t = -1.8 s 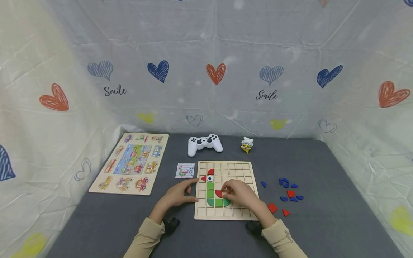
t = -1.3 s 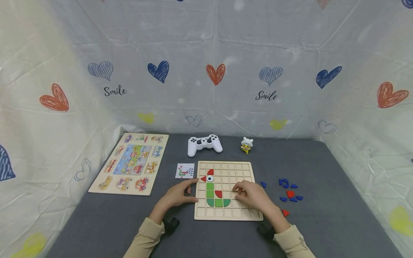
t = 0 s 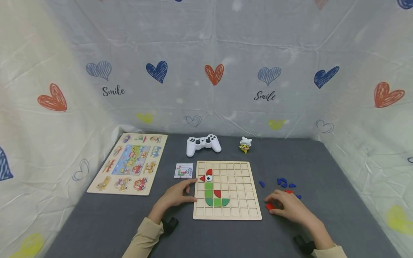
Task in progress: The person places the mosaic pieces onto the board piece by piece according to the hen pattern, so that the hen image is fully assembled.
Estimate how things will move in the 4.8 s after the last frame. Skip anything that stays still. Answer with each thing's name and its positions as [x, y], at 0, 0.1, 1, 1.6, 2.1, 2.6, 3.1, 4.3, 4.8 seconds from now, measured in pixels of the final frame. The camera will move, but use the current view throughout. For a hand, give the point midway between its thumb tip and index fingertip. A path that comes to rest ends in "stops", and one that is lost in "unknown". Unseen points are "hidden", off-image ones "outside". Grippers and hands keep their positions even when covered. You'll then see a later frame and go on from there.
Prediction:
red square mosaic piece: [270, 206] [270, 207] [261, 201] [245, 197] [234, 195] [227, 193] stops
right hand: [266, 208] [266, 209] [259, 203] [244, 199] [233, 196] [226, 194] [223, 195] [245, 199] [258, 203]

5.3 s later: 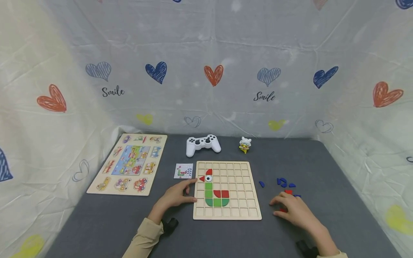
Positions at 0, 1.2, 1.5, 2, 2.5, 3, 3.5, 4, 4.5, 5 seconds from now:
red triangle mosaic piece: [284, 210] [284, 212] [283, 211] [278, 210] [262, 206] [246, 203] [234, 203] [222, 207] [218, 211] [217, 213]
right hand: [271, 210] [283, 213] [282, 213] [275, 211] [259, 206] [243, 205] [230, 205] [219, 209] [216, 212] [216, 215]

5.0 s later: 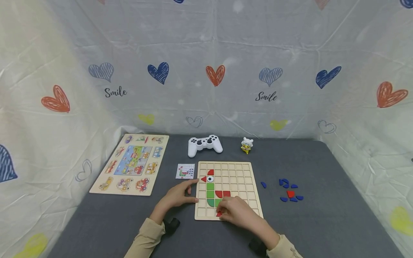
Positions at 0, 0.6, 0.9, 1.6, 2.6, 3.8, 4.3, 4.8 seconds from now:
red quarter-circle mosaic piece: [291, 193] [291, 193] [291, 193] [291, 193] [291, 193] [288, 192] [274, 188] [254, 189]
right hand: [217, 216] [222, 212] [231, 208] [253, 201] [284, 195] [284, 195] [270, 189] [251, 190]

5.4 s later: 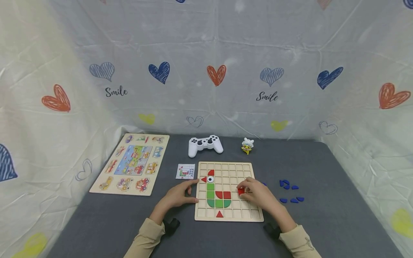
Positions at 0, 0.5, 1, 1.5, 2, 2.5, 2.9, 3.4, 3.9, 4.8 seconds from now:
small blue mosaic piece: [265, 184] [265, 184] [265, 184] [265, 184] [265, 184] [265, 184] [262, 186] [259, 185] [252, 183] [236, 188]
right hand: [237, 193] [232, 195] [233, 196] [244, 193] [258, 190] [262, 187] [261, 187] [257, 186] [249, 185] [234, 188]

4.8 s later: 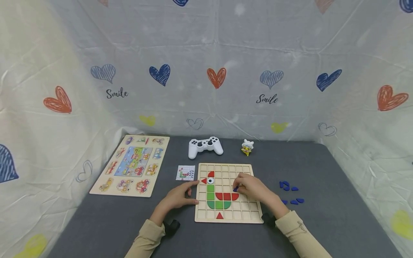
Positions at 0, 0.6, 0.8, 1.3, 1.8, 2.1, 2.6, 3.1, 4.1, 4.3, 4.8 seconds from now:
small blue mosaic piece: [281, 184] [281, 184] [281, 184] [281, 184] [281, 184] [281, 184] [280, 184] [274, 183] [253, 182] [249, 182] [242, 183]
right hand: [234, 190] [234, 191] [235, 191] [247, 190] [264, 188] [273, 186] [276, 186] [273, 185] [251, 183] [246, 184] [239, 185]

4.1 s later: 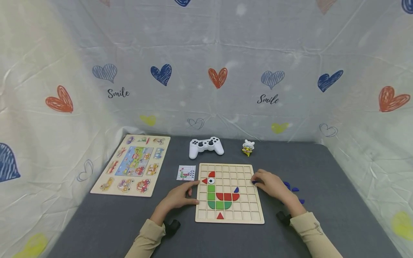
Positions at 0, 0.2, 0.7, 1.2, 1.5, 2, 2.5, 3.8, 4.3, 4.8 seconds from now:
small blue mosaic piece: [254, 182] [249, 182] [242, 183] stops
small blue mosaic piece: hidden hidden hidden hidden hidden hidden hidden [284, 202] [274, 199] [263, 194]
right hand: [252, 184] [247, 184] [240, 185] [240, 184] [242, 184] [247, 185] [258, 190] [283, 205] [274, 201] [262, 196]

